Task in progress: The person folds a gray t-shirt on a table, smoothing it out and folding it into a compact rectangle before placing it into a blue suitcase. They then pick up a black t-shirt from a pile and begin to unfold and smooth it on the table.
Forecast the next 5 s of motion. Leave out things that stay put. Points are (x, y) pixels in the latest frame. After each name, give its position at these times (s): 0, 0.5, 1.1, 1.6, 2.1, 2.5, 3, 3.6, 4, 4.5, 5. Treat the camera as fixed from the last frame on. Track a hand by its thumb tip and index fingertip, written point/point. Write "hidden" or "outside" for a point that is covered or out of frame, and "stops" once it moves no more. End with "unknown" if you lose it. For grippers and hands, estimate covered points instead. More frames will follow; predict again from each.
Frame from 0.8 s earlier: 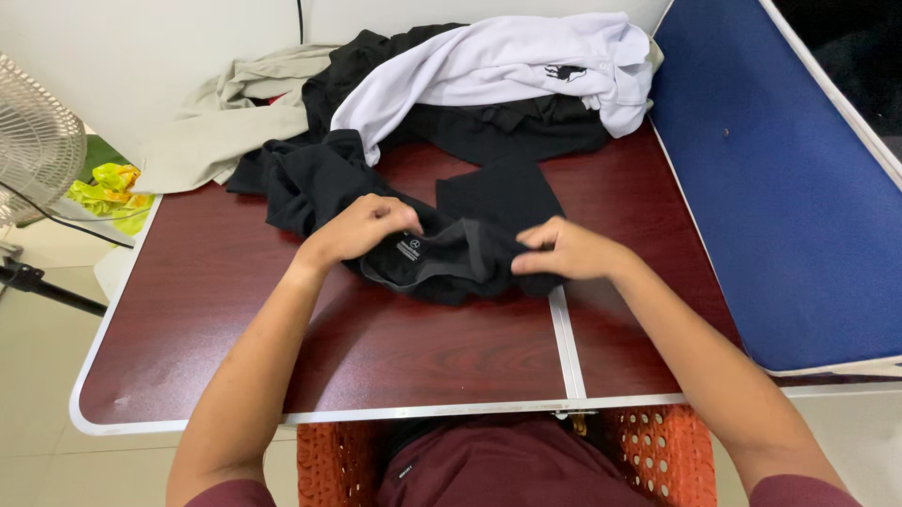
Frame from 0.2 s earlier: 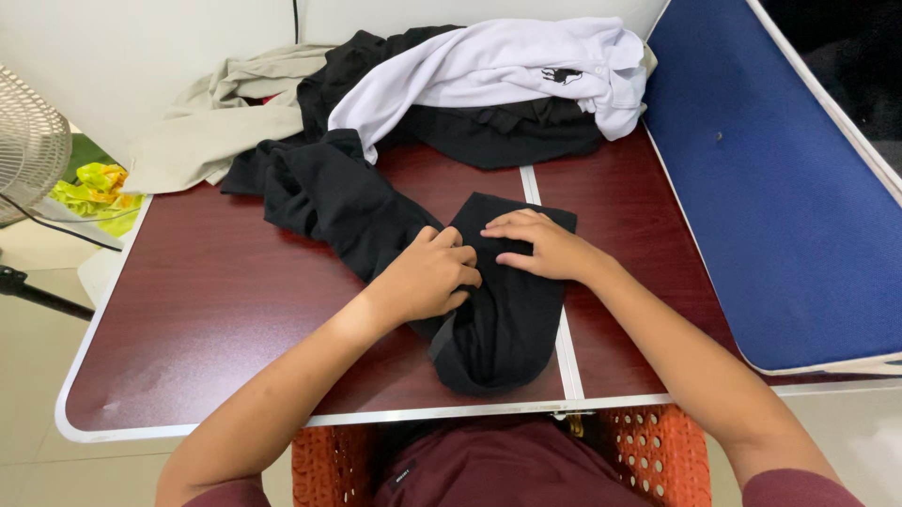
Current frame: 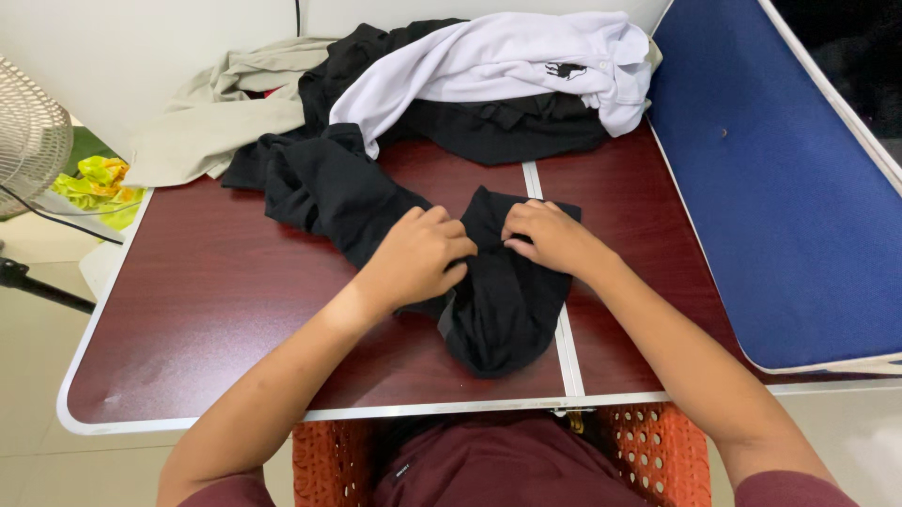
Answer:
black t-shirt: (437, 253) (440, 264) (475, 311) (481, 313) (474, 289) (452, 305) (450, 304) (444, 300) (442, 292) (437, 283) (458, 280)
left hand: (461, 268)/(469, 255) (399, 239)/(348, 230) (469, 278)/(464, 237) (461, 244)/(477, 215) (320, 189)/(325, 166) (279, 171)/(284, 163) (444, 266)/(419, 205) (368, 199)/(355, 189) (318, 148)/(300, 148) (512, 392)/(482, 349) (357, 441)/(370, 431)
right hand: (509, 247)/(507, 239) (539, 282)/(546, 279) (517, 243)/(509, 223) (519, 227)/(518, 219) (578, 183)/(574, 175) (575, 228)/(583, 245) (534, 262)/(535, 208) (654, 247)/(642, 228) (585, 332)/(584, 316) (512, 261)/(506, 225) (579, 231)/(612, 195)

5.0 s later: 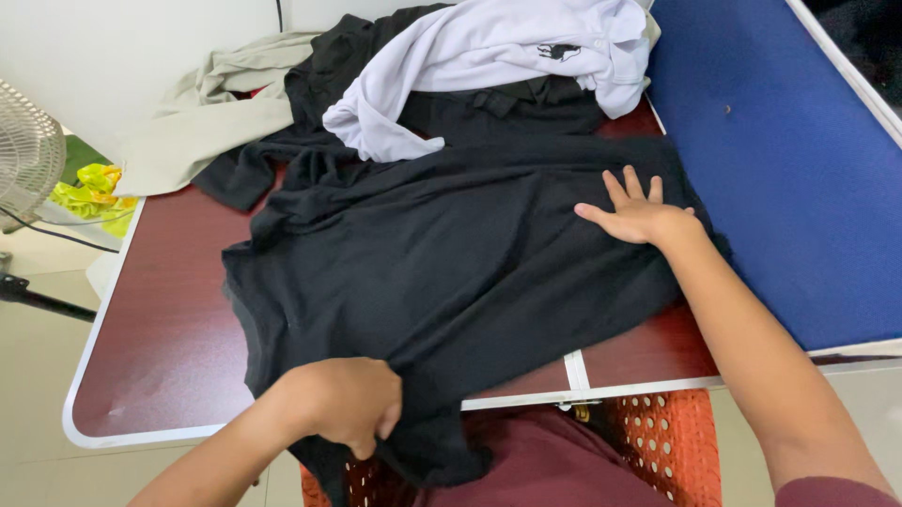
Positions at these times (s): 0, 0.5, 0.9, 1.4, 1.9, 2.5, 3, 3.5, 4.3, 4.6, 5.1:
black t-shirt: (451, 275) (471, 293) (468, 307) (471, 328) (461, 335) (446, 301) (427, 309) (437, 308) (448, 313) (439, 308) (448, 311)
left hand: (357, 444)/(370, 433) (468, 343)/(466, 295) (494, 290)/(489, 226) (488, 362)/(473, 312) (314, 212)/(305, 200) (227, 142)/(210, 140) (467, 253)/(461, 203) (410, 251)/(387, 206) (442, 226)/(434, 187) stops
right hand: (574, 217)/(607, 177) (588, 337)/(572, 232) (581, 330)/(567, 256) (555, 217)/(557, 192) (568, 202)/(584, 198) (616, 135)/(610, 121) (497, 227)/(504, 184) (543, 260)/(558, 207) (438, 248)/(434, 204) (543, 216)/(546, 181) (465, 236)/(467, 190)

